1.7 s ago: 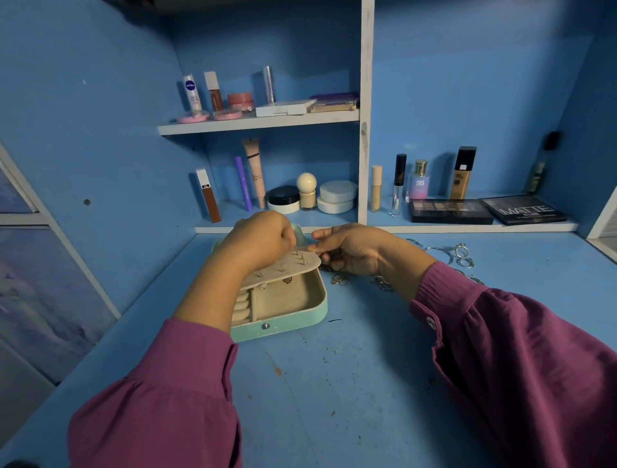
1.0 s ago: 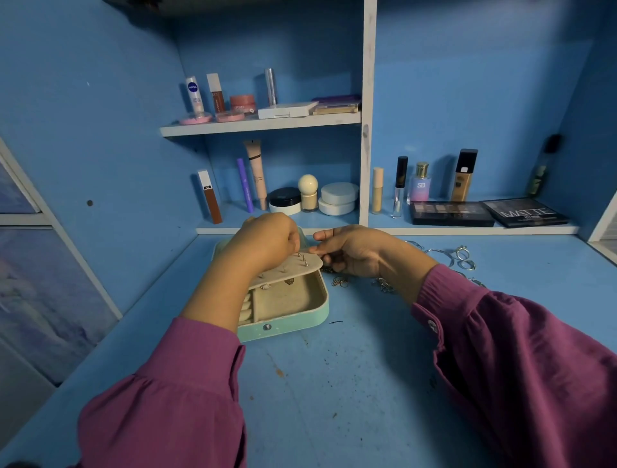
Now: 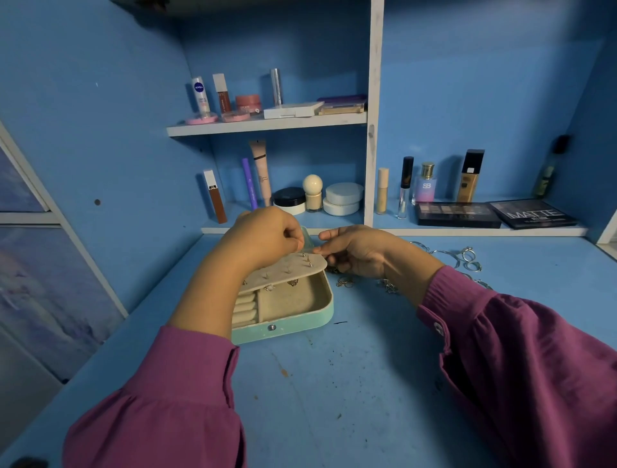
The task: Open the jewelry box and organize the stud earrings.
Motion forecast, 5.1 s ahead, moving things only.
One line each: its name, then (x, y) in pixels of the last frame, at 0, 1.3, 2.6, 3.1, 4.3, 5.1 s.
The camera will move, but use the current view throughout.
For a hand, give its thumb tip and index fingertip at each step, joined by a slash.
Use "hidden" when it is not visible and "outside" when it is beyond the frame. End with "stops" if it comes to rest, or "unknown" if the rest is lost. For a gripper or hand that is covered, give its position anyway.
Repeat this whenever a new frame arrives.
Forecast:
mint green jewelry box: (281, 295) (280, 296) (271, 279) stops
left hand: (299, 241)/(302, 246) (300, 245)/(306, 249) (229, 265)/(229, 254) (231, 261)/(230, 251) (230, 261)/(229, 254) (230, 262)/(228, 255)
right hand: (316, 257)/(319, 241) (318, 253)/(318, 239) (299, 244)/(300, 243) (300, 239)/(302, 241) (294, 233)/(294, 230) (300, 219)/(301, 218)

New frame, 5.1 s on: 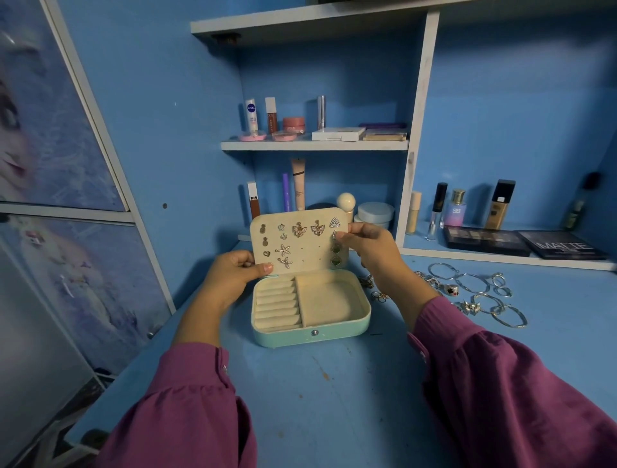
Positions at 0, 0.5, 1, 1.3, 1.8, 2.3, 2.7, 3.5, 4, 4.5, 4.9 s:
left hand: (271, 269)/(270, 262) (271, 268)/(270, 260) (267, 237)/(262, 226) (267, 231)/(264, 227) (269, 230)/(263, 225) (279, 231)/(267, 219) (282, 232)/(276, 223) (285, 230)/(280, 221) (283, 229)/(278, 221) (282, 228)/(276, 220) (262, 237)/(261, 229)
right hand: (339, 234)/(340, 233) (337, 230)/(335, 231) (333, 217)/(333, 221) (335, 217)/(335, 222) (335, 219)/(334, 222) (334, 218)/(333, 222) (335, 219)/(333, 223) (336, 221)/(335, 223) (336, 221)/(335, 223) (342, 225)/(336, 221) (348, 241)/(335, 234)

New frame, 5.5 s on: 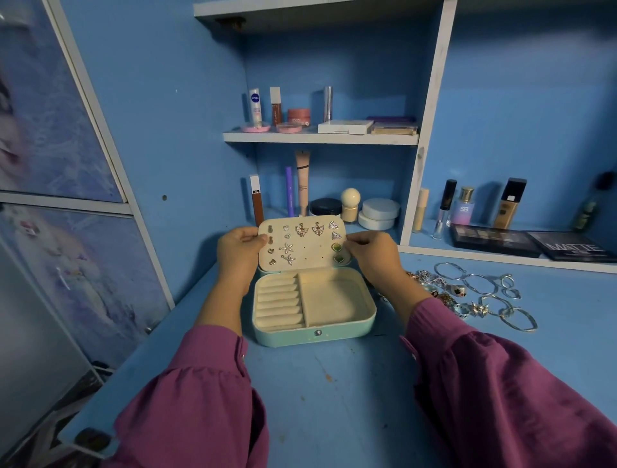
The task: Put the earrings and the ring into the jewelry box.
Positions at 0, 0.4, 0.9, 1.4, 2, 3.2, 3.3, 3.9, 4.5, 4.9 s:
large silver hoop earring: (449, 271) (449, 271) (449, 271) (449, 271) (449, 271) (438, 252) (429, 246) (324, 272) (317, 290) (315, 292)
large silver hoop earring: (480, 285) (480, 285) (480, 285) (480, 285) (480, 285) (477, 263) (469, 257) (370, 256) (349, 277) (344, 291)
left hand: (264, 238)/(261, 231) (261, 249)/(262, 243) (257, 234)/(267, 237) (381, 228)/(393, 223) (441, 260)/(425, 259) (419, 237)/(423, 240) (404, 234)/(415, 240) (312, 262)/(320, 267) (312, 265)/(319, 267) (311, 267)/(318, 266)
right hand: (348, 239)/(346, 235) (347, 244)/(344, 243) (359, 237)/(360, 249) (442, 229)/(439, 239) (493, 270)/(485, 265) (491, 249)/(478, 253) (483, 241)/(475, 249) (380, 241)/(376, 246) (355, 252)/(352, 254) (344, 264)/(343, 260)

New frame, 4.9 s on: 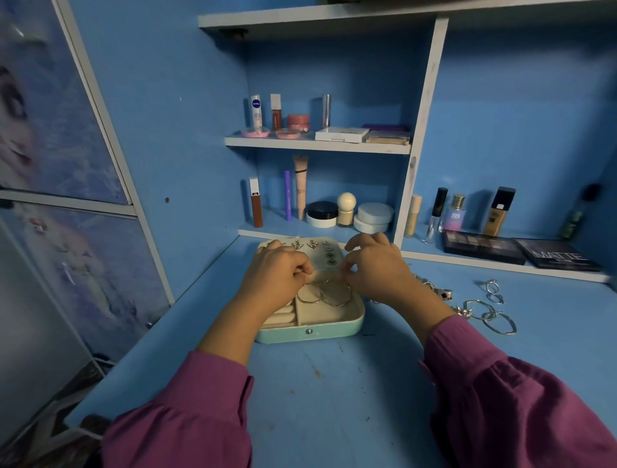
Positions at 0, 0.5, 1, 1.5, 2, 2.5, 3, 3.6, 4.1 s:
medium silver hoop earring: (479, 310) (479, 310) (479, 310) (479, 310) (479, 311) (489, 286) (364, 258) (310, 301) (310, 306)
medium silver hoop earring: (499, 322) (499, 322) (499, 322) (499, 322) (496, 322) (503, 313) (450, 284) (346, 282) (338, 299)
left hand: (305, 269)/(312, 268) (304, 268)/(310, 269) (386, 258)/(389, 258) (468, 289)/(462, 294) (460, 287)/(459, 286) (460, 269)/(458, 286) (355, 247)/(353, 255) (304, 289)/(306, 292) (302, 290)/(306, 296)
right hand: (336, 266)/(337, 263) (338, 273)/(337, 269) (424, 261)/(421, 263) (496, 312)/(511, 312) (490, 315)/(507, 317) (504, 305)/(517, 315) (449, 271)/(459, 280) (355, 268)/(359, 272) (344, 289)/(344, 284)

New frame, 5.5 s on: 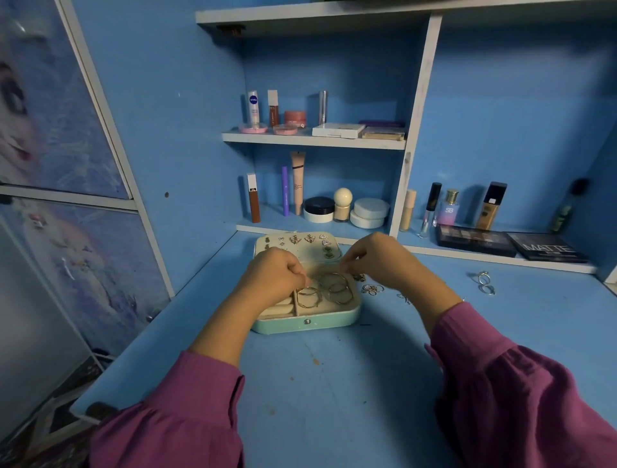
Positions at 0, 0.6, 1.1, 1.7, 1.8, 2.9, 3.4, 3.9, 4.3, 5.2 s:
small silver hoop earring: hidden hidden hidden hidden hidden (308, 297) (310, 303) (310, 305) (307, 315) (307, 315)
small silver hoop earring: hidden hidden hidden hidden hidden (339, 282) (344, 298) (342, 302) stops
left hand: (304, 279)/(304, 282) (363, 245)/(364, 246) (359, 245)/(359, 245) (368, 250)/(361, 254) (367, 247)/(358, 253) (311, 295)/(310, 297) (312, 301)/(313, 299) (312, 301)/(313, 299) (276, 235)/(280, 236) (255, 233)/(261, 230)
right hand: (344, 266)/(340, 264) (384, 249)/(390, 245) (398, 244)/(401, 243) (393, 250)/(400, 252) (394, 248)/(402, 250) (342, 273)/(346, 279) (341, 294)/(344, 291) (338, 296)/(341, 295) (352, 257)/(348, 262) (339, 240)/(332, 243)

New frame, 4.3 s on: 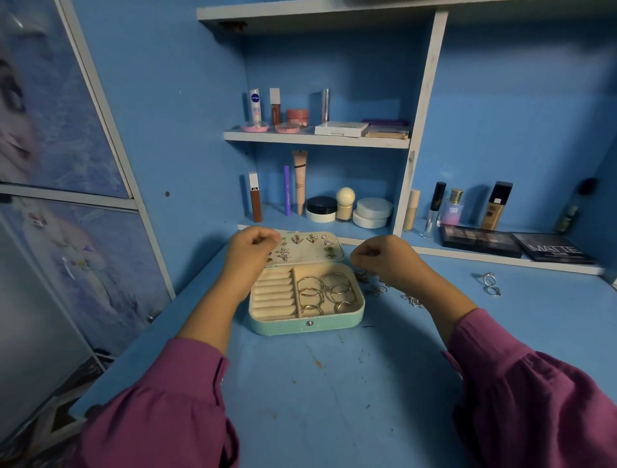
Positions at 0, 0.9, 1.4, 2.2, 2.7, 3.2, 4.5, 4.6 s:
mint green jewelry box: (306, 286) (303, 281) (302, 278) (301, 291) (301, 294) (304, 290) (321, 306) (320, 305)
gold dangling earring: (362, 278) (362, 278) (362, 278) (362, 278) hidden hidden (358, 244) (353, 245)
left hand: (278, 235)/(282, 236) (256, 233)/(263, 230) (252, 226)/(255, 219) (242, 247)/(251, 246) (258, 264)/(259, 261) (259, 267)/(262, 265) (278, 282)/(278, 268) (279, 280)/(277, 262)
right hand: (355, 257)/(351, 263) (341, 241)/(335, 243) (345, 239)/(340, 245) (348, 252)/(349, 255) (351, 260)/(348, 261) (360, 272)/(356, 271) (360, 228)/(358, 238) (357, 222)/(353, 232)

